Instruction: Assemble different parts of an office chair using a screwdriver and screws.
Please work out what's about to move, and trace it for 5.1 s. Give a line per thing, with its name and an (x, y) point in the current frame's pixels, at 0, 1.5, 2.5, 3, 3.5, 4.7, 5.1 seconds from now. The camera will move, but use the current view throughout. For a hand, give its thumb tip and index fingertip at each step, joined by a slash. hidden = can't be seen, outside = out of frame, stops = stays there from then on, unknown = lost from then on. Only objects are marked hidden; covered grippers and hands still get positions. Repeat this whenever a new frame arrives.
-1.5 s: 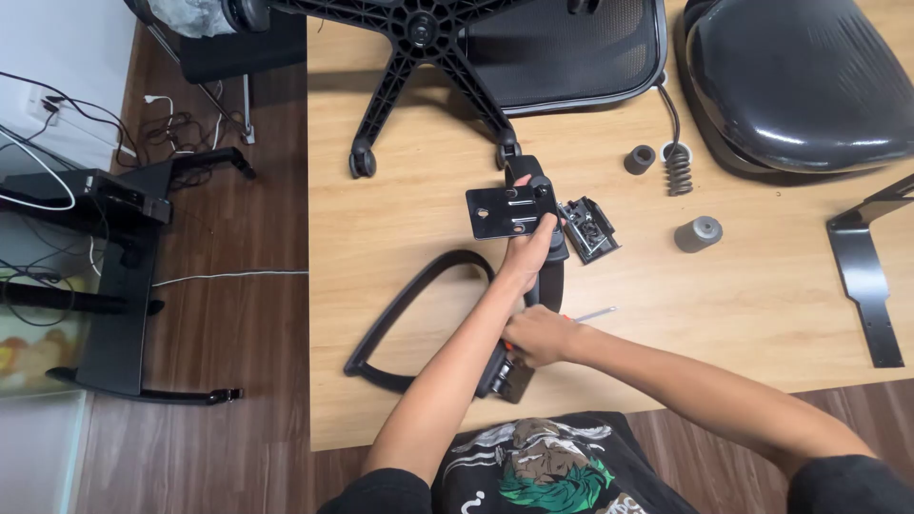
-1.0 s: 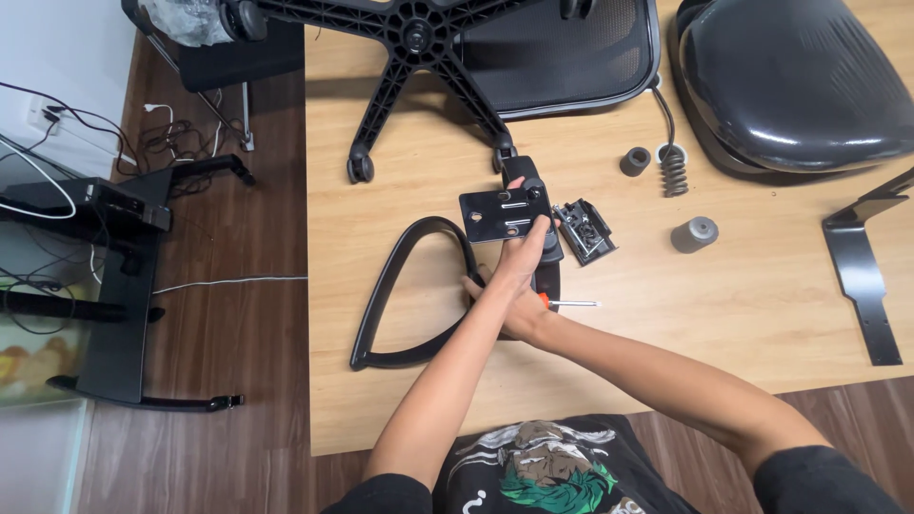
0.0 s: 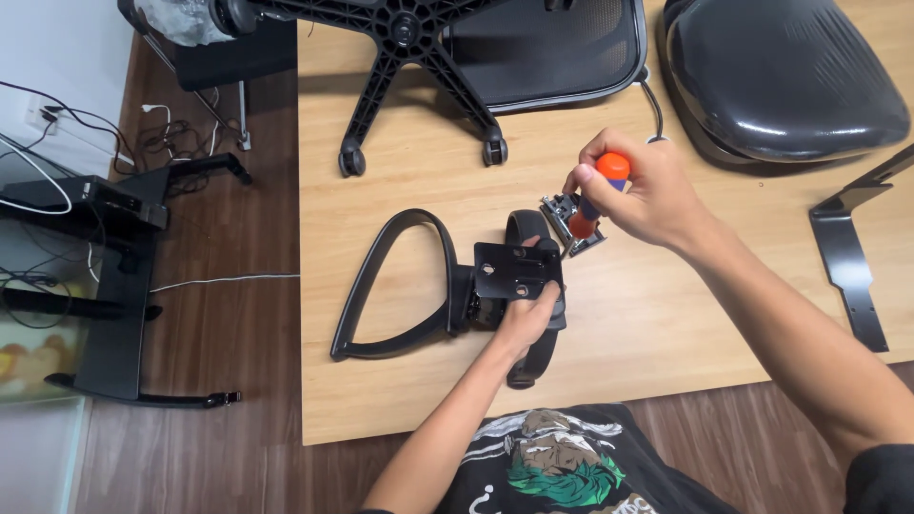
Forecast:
orange and blue screwdriver: (593, 204) (583, 201) (573, 193) (568, 198) (566, 204) stops
right hand: (579, 171)/(586, 174) (574, 164)/(584, 165) (567, 174)/(572, 145) (572, 184)/(562, 162) (575, 188)/(562, 168) (566, 198)/(575, 184) (570, 188)/(572, 151)

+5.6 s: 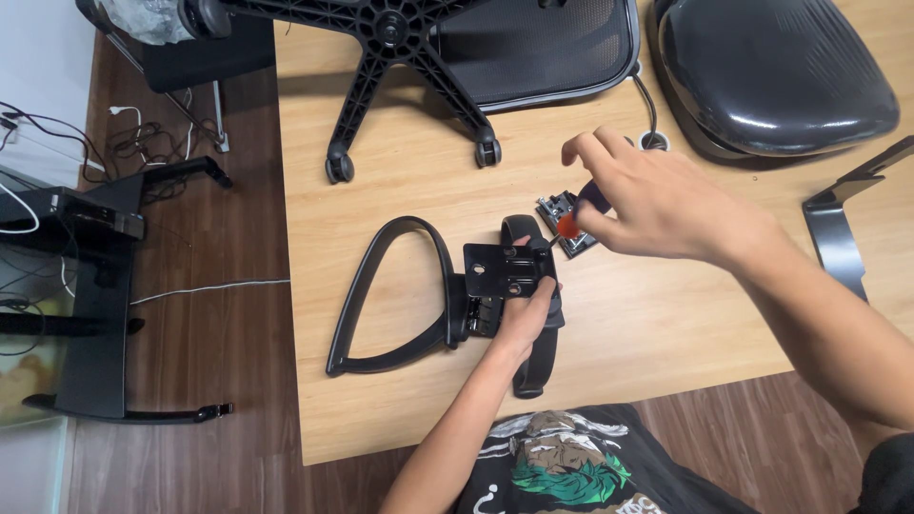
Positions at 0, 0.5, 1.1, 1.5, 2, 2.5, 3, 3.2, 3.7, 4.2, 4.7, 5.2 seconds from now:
orange and blue screwdriver: (574, 218) (574, 216) (567, 216) (561, 218) (564, 212) (565, 213) (562, 220) (559, 236) (570, 244) (578, 242) (571, 241) (569, 242)
black loop armrest with flat metal plate: (531, 291) (530, 290) (529, 290) (532, 290) (530, 289) (526, 289) (529, 294) (530, 307) (535, 318) stops
left hand: (552, 284)/(531, 238) (551, 282)/(531, 237) (548, 280)/(527, 237) (553, 282)/(534, 239) (549, 280)/(528, 236) (547, 280)/(525, 236) (549, 287)/(527, 242) (552, 300)/(529, 254) (559, 314)/(537, 266) stops
right hand: (584, 205)/(580, 157) (579, 183)/(591, 162) (564, 177)/(582, 171) (541, 196)/(567, 176) (571, 199)/(551, 171) (583, 205)/(558, 170) (571, 212)/(553, 183) (550, 225)/(567, 202) (571, 236)/(565, 220) (599, 236)/(575, 205) (579, 230)/(570, 199) (575, 235)/(563, 192)

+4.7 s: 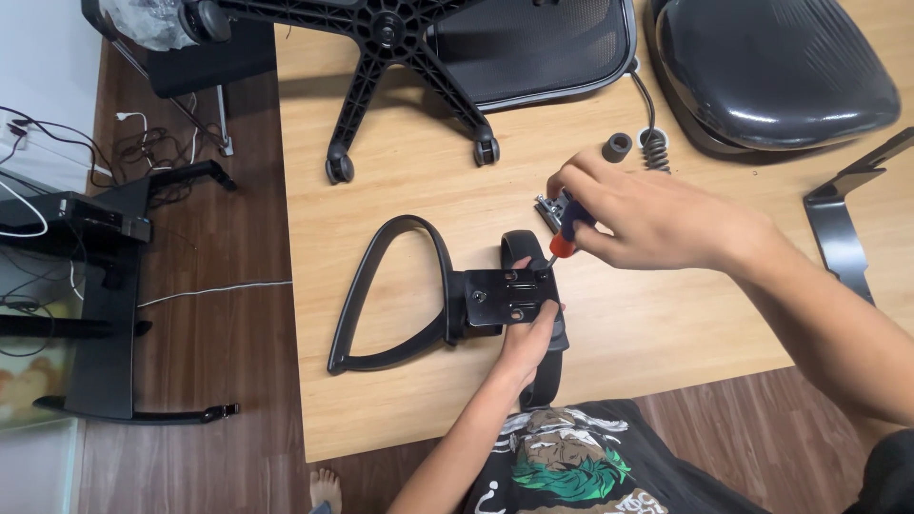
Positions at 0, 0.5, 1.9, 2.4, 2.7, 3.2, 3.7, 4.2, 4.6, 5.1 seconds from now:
orange and blue screwdriver: (566, 238) (563, 239) (562, 240) (562, 243) (565, 237) (559, 234) (551, 241) (576, 236) (577, 241) (594, 246)
left hand: (554, 307)/(531, 259) (554, 307)/(532, 260) (553, 307)/(532, 259) (553, 305)/(530, 260) (552, 304)/(531, 258) (551, 303)/(532, 257) (554, 302)/(535, 259) (554, 302)/(535, 257) (548, 299)/(534, 255) (571, 302)/(559, 259)
right hand: (573, 227)/(565, 196) (569, 233)/(557, 190) (545, 218)/(572, 196) (537, 225)/(564, 203) (570, 228)/(566, 194) (555, 234)/(555, 201) (534, 228)/(548, 202) (584, 240)/(584, 212) (578, 249)/(593, 222) (589, 256)/(613, 233)

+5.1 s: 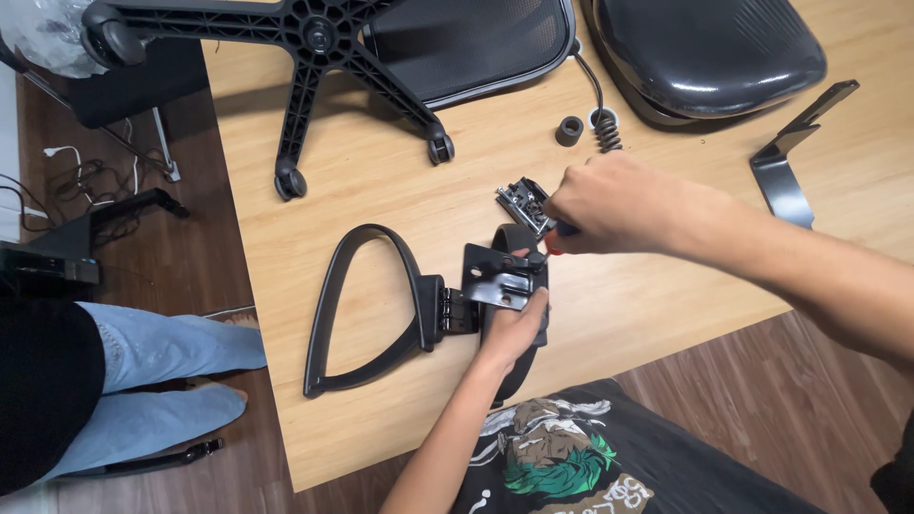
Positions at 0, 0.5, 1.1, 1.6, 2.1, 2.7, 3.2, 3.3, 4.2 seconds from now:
orange and blue screwdriver: (557, 238) (578, 237) (556, 240) (576, 227) (550, 167) (509, 191) (529, 160) (551, 157) (551, 219)
black loop armrest with flat metal plate: (517, 298) (518, 296) (508, 297) (518, 300) (505, 281) (512, 267) (515, 265) (521, 266) (528, 261)
left hand: (545, 294)/(528, 251) (550, 288)/(533, 247) (536, 284)/(517, 243) (546, 284)/(527, 249) (517, 255)/(485, 228) (549, 260)/(511, 219) (559, 253)/(514, 212) (570, 258)/(518, 215) (573, 256)/(534, 209)
right hand: (554, 249)/(575, 223) (572, 248)/(610, 224) (559, 248)/(591, 227) (574, 243)/(595, 221) (558, 182)/(554, 166) (522, 191)/(512, 188) (523, 176)/(525, 170) (539, 181)/(542, 180) (549, 253)/(562, 247)

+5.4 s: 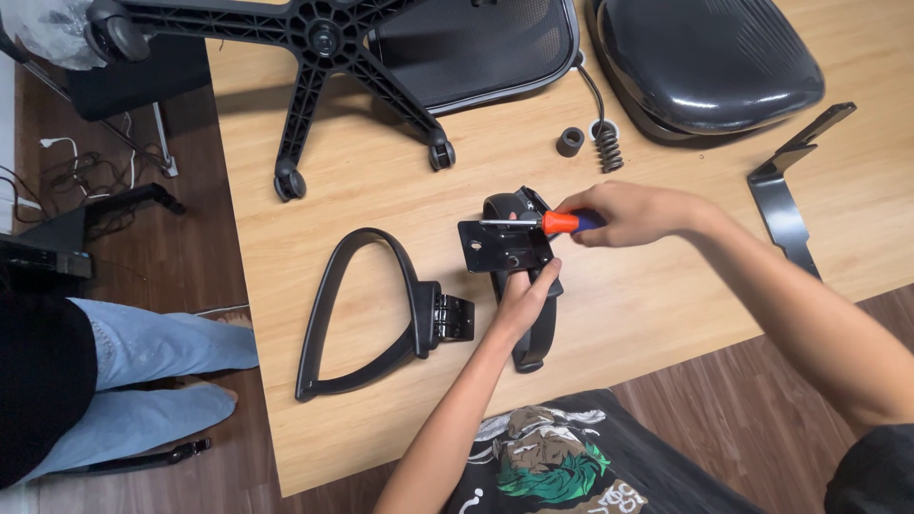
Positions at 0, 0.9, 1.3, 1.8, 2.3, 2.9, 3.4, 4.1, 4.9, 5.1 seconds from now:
orange and blue screwdriver: (554, 223) (588, 200) (583, 207) (579, 218) (573, 212) (572, 219) (579, 218) stops
left hand: (558, 261)/(520, 222) (559, 259)/(520, 221) (563, 261)/(548, 240) (567, 259)/(539, 227) (569, 263)/(558, 250) (573, 261)/(532, 217) (571, 260)/(540, 222) (568, 256)/(557, 242) (573, 258)/(558, 232) (573, 259)/(553, 232)
right hand: (581, 242)/(561, 221) (593, 202)/(584, 179) (571, 201)/(586, 180) (551, 200)/(591, 193) (555, 203)/(567, 172) (553, 190)/(584, 170) (559, 184)/(591, 164) (587, 213)/(564, 170) (561, 173)/(589, 169) (582, 205)/(577, 167)

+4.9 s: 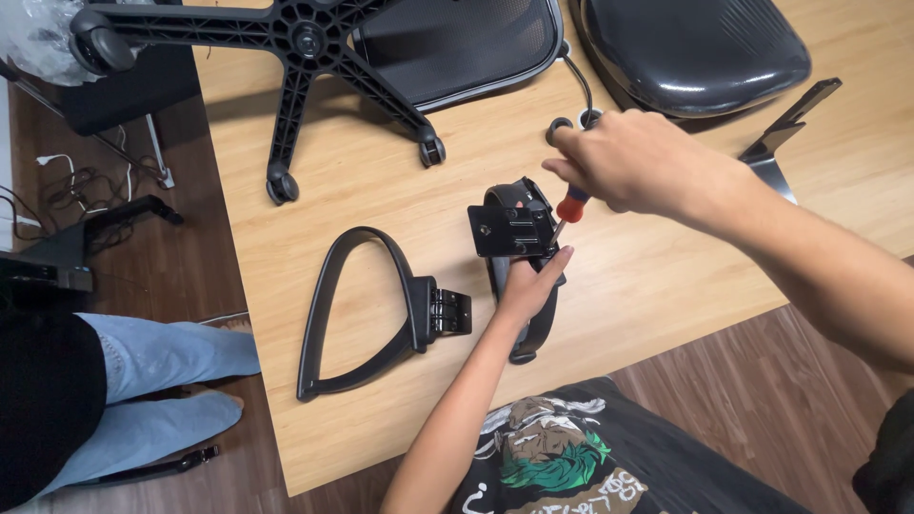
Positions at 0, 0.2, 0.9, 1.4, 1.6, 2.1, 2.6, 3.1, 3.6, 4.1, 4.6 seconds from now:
left hand: (571, 251)/(555, 225) (571, 252)/(550, 226) (514, 229)/(513, 205) (513, 228)/(513, 203) (509, 227)/(509, 202) (520, 228)/(520, 204) (517, 226)/(530, 211) (513, 228)/(524, 211) (519, 229)/(531, 217) (525, 230)/(542, 223) (524, 230)/(544, 222)
right hand: (552, 166)/(581, 160) (575, 197)/(568, 159) (541, 165)/(568, 155) (549, 170)/(581, 168) (568, 196)/(560, 153) (560, 205)/(556, 160) (561, 213)/(567, 166) (565, 198)/(561, 157) (566, 186)/(569, 148) (569, 191)/(564, 150) (551, 190)/(565, 161)

